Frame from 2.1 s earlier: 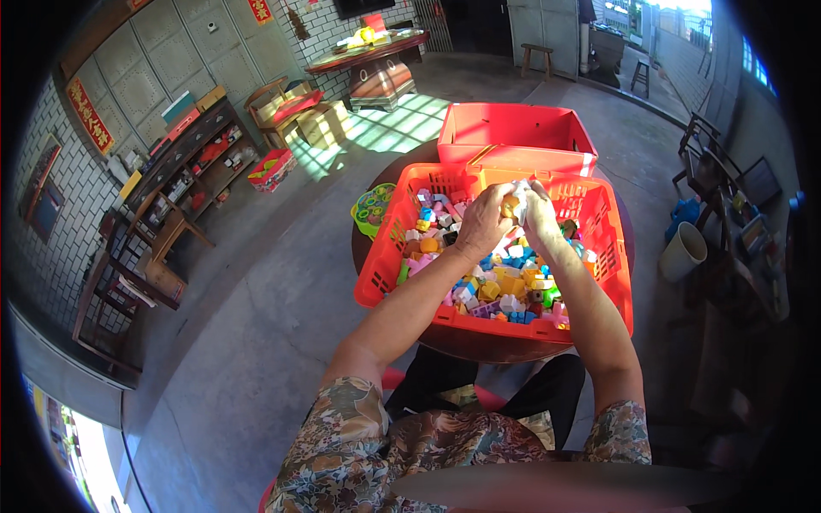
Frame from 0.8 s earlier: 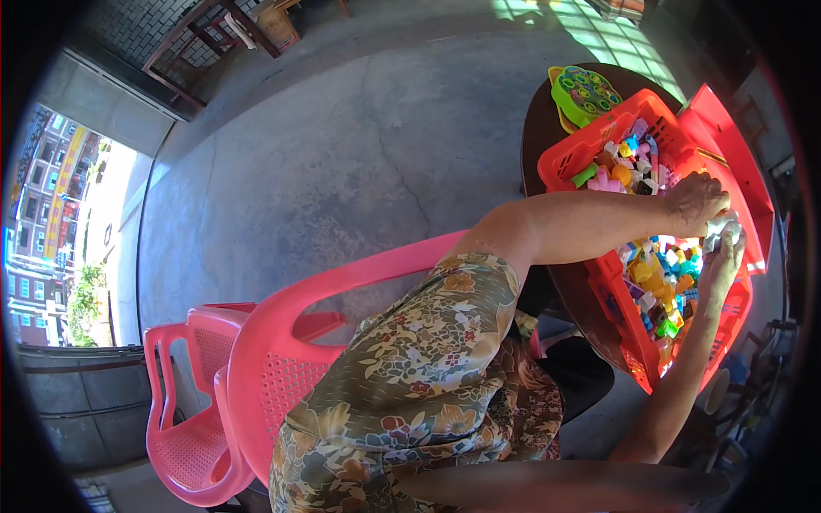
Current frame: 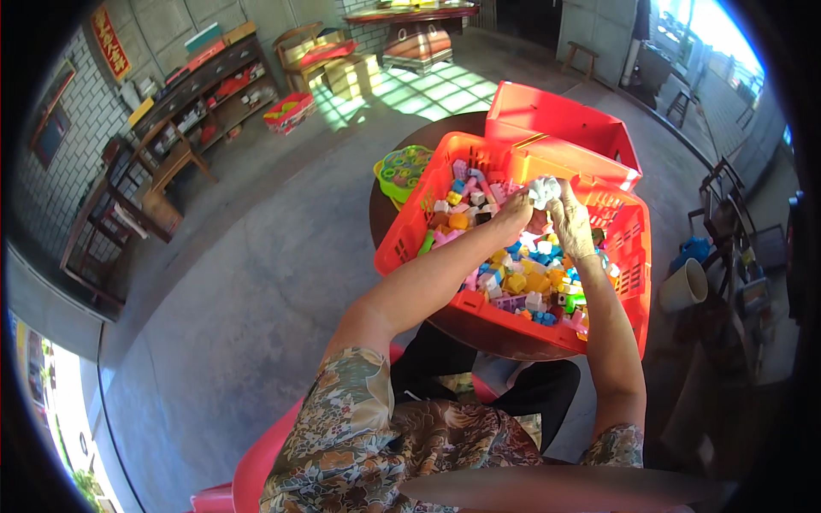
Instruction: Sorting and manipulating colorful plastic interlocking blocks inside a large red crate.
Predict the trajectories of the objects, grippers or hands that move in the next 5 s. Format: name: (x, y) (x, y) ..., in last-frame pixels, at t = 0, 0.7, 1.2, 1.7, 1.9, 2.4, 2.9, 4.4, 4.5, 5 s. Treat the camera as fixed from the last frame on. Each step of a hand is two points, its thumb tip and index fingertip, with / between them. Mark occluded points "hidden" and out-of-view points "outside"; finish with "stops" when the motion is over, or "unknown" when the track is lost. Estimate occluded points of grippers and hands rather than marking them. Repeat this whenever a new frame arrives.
crumpled white wipe: (544, 191) (557, 184) (565, 175) (564, 192) (564, 200) (566, 189) (567, 178) (576, 180) (572, 180) (559, 196)
orange plastic ball: hidden (545, 175) (556, 197) (562, 188) (555, 180) (530, 189) (560, 203) (557, 195) (557, 192) (546, 157)
left hand: (539, 187)/(548, 198) (551, 190)/(541, 165) (554, 207)/(554, 182) (568, 203)/(555, 171) (558, 195)/(544, 166) (534, 201)/(532, 179) (559, 219)/(559, 188) (555, 208)/(549, 183) (557, 207)/(552, 182) (539, 241)/(534, 212)
right hand: (551, 197)/(551, 183) (560, 187)/(547, 184) (571, 184)/(555, 186) (563, 184)/(551, 181) (571, 178)/(557, 174) (540, 199)/(546, 179) (574, 178)/(556, 175) (577, 178)/(563, 183) (578, 178)/(563, 180) (559, 201)/(555, 199)

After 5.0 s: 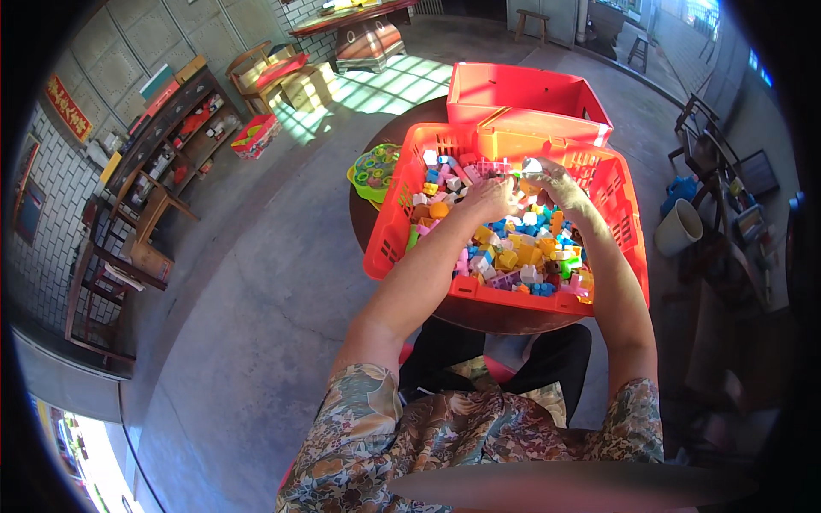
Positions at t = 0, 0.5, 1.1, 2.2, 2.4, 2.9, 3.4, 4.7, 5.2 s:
crumpled white wipe: (531, 167) (557, 63) (522, 181) (539, 168) (546, 164) (544, 162) (540, 165) (542, 171) (541, 162)
orange plastic ball: (511, 131) (491, 101) hidden hidden hidden hidden hidden hidden hidden
small white block: hidden hidden (500, 159) (513, 175) (518, 178) (515, 179) (521, 171) hidden hidden
left hand: (521, 215)/(511, 188) (501, 231)/(507, 216) (505, 172)/(509, 169) (523, 178)/(521, 178) (527, 184)/(526, 182) (527, 187)/(527, 179) (525, 192)/(527, 158) (513, 233)/(521, 219) (521, 210)/(521, 197)
right hand: (532, 172)/(528, 171) (553, 62)/(552, 61) (520, 187)/(522, 173) (534, 172)/(533, 166) (540, 169)/(539, 165) (538, 166)/(538, 162) (536, 171)/(531, 166) (538, 180)/(538, 166) (543, 161)/(534, 156)

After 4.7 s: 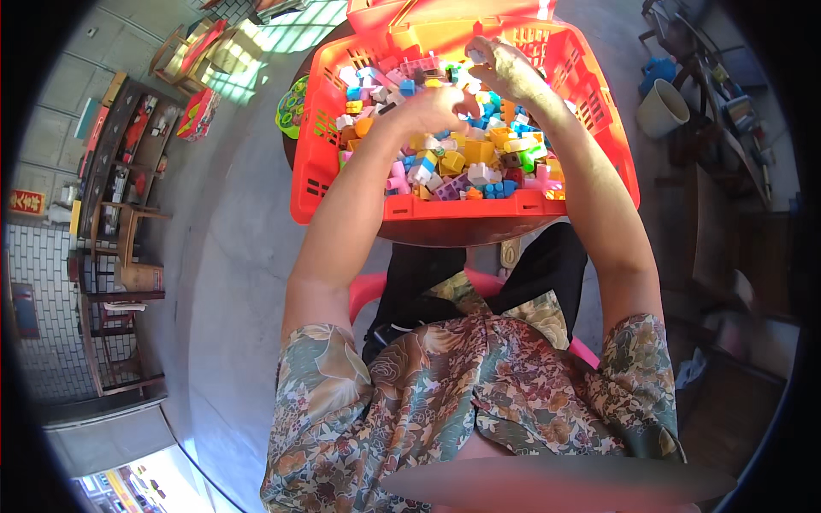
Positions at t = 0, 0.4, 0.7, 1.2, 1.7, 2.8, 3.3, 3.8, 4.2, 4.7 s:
crumpled white wipe: (477, 54) (470, 42) (455, 60) (475, 43) (472, 45) (462, 40) (463, 40) (478, 29) (473, 36) (466, 44)
yellow interlocking block: hidden hidden (437, 61) (460, 63) (471, 71) (439, 45) (462, 66) (435, 47) (460, 61) (456, 67)
left hand: (458, 129)/(466, 112) (461, 102)/(459, 88) (454, 76)/(451, 58) (470, 79)/(463, 59) (481, 89)/(470, 58) (451, 52)/(443, 45) (449, 45)/(474, 56) (437, 41)/(445, 42) (442, 43)/(470, 53) (444, 44)/(465, 49)
right hand: (475, 65)/(472, 49) (470, 41)/(462, 38) (452, 68)/(448, 65) (470, 43)/(470, 46) (468, 44)/(467, 46) (477, 41)/(461, 32) (465, 51)/(464, 36) (479, 25)/(471, 25) (474, 43)/(474, 30) (470, 52)/(470, 38)

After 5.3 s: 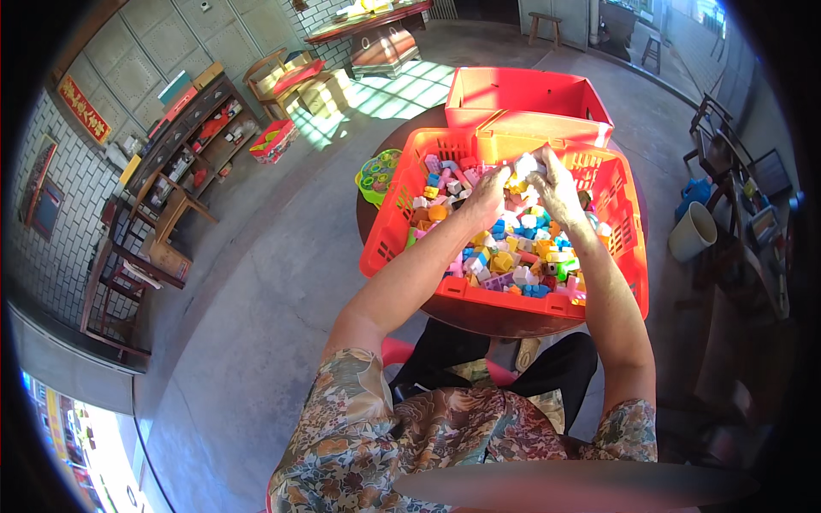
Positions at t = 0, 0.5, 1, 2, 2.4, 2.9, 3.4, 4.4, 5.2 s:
left hand: (506, 160)/(522, 172) (508, 164)/(525, 173) (508, 167)/(524, 174) (510, 162)/(528, 172) (516, 165)/(523, 170) (506, 162)/(514, 169) (505, 158)/(516, 168) (516, 191)/(526, 187) (515, 183)/(518, 165)
right hand: (529, 175)/(532, 163) (531, 173)/(530, 162) (529, 174)/(529, 162) (527, 163)/(534, 156) (532, 158)/(533, 154) (522, 176)/(516, 161) (529, 186)/(528, 162) (528, 175)/(528, 180) (523, 173)/(525, 163)

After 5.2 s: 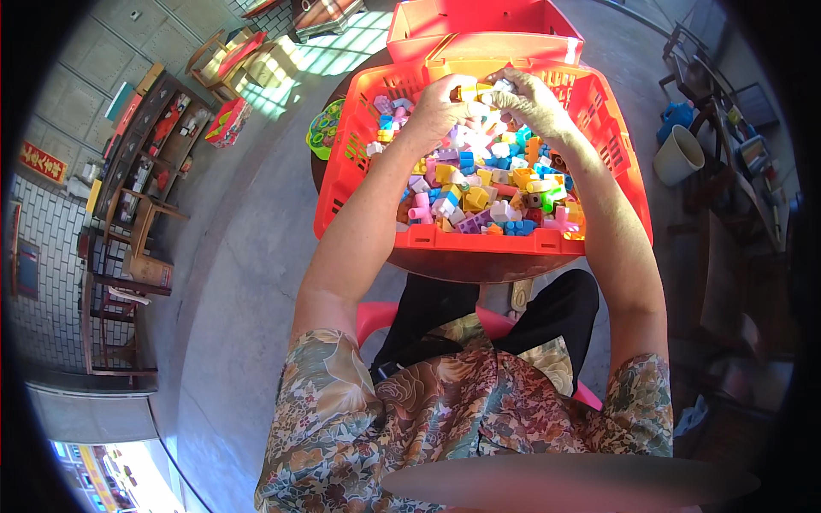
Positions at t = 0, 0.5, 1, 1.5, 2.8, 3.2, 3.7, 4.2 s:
crumpled white wipe: (504, 88) (516, 69) (496, 79) (505, 84) (493, 92) (523, 73) (488, 95) (484, 100)
yellow interlocking block: (470, 95) (467, 85) (468, 87) (475, 92) (474, 94) (474, 87) (453, 87) (463, 98)
left hand: (479, 107)/(480, 88) (473, 91)/(475, 83) (481, 94)/(480, 86) (489, 103)/(486, 82) (468, 72)/(486, 73) (462, 68)/(478, 79) (424, 60)/(472, 69) (453, 61)/(485, 68)
right hand: (487, 95)/(489, 84) (508, 68)/(511, 56) (492, 88)/(490, 75) (498, 95)/(498, 86) (488, 78)/(483, 79) (524, 55)/(514, 61) (482, 84)/(479, 80) (474, 92)/(472, 84)

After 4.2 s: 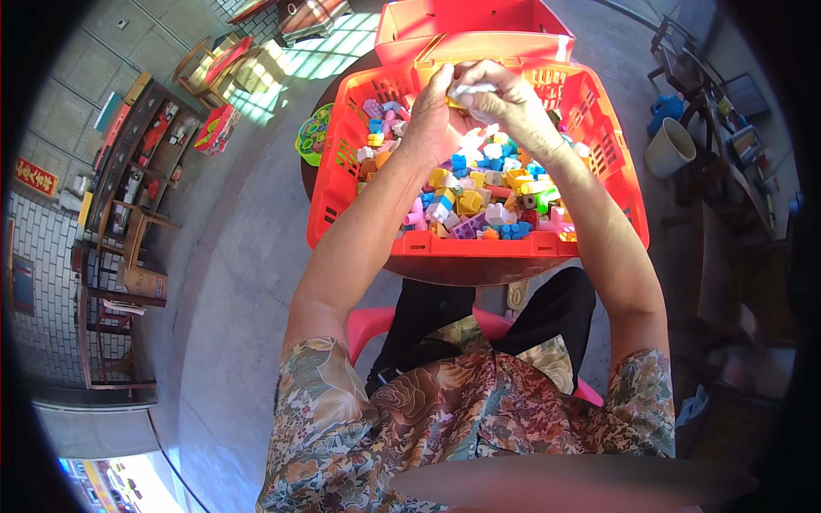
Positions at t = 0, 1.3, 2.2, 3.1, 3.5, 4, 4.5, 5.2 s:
yellow interlocking block: (454, 100) (430, 29) hidden hidden hidden hidden hidden hidden
white interlocking block: hidden hidden (414, 121) (460, 107) (464, 105) (460, 113) (452, 111) (459, 108)
left hand: (442, 62)/(476, 69) (449, 47)/(446, 28) (424, 128)/(418, 114) (468, 124)/(461, 92) (461, 115)/(461, 87) (464, 125)/(465, 104) (458, 123)/(463, 103) (463, 131)/(463, 105)
right hand: (466, 94)/(463, 86) (487, 128)/(485, 118) (483, 120)/(481, 106) (472, 108)/(472, 107) (474, 104)/(477, 104) stops

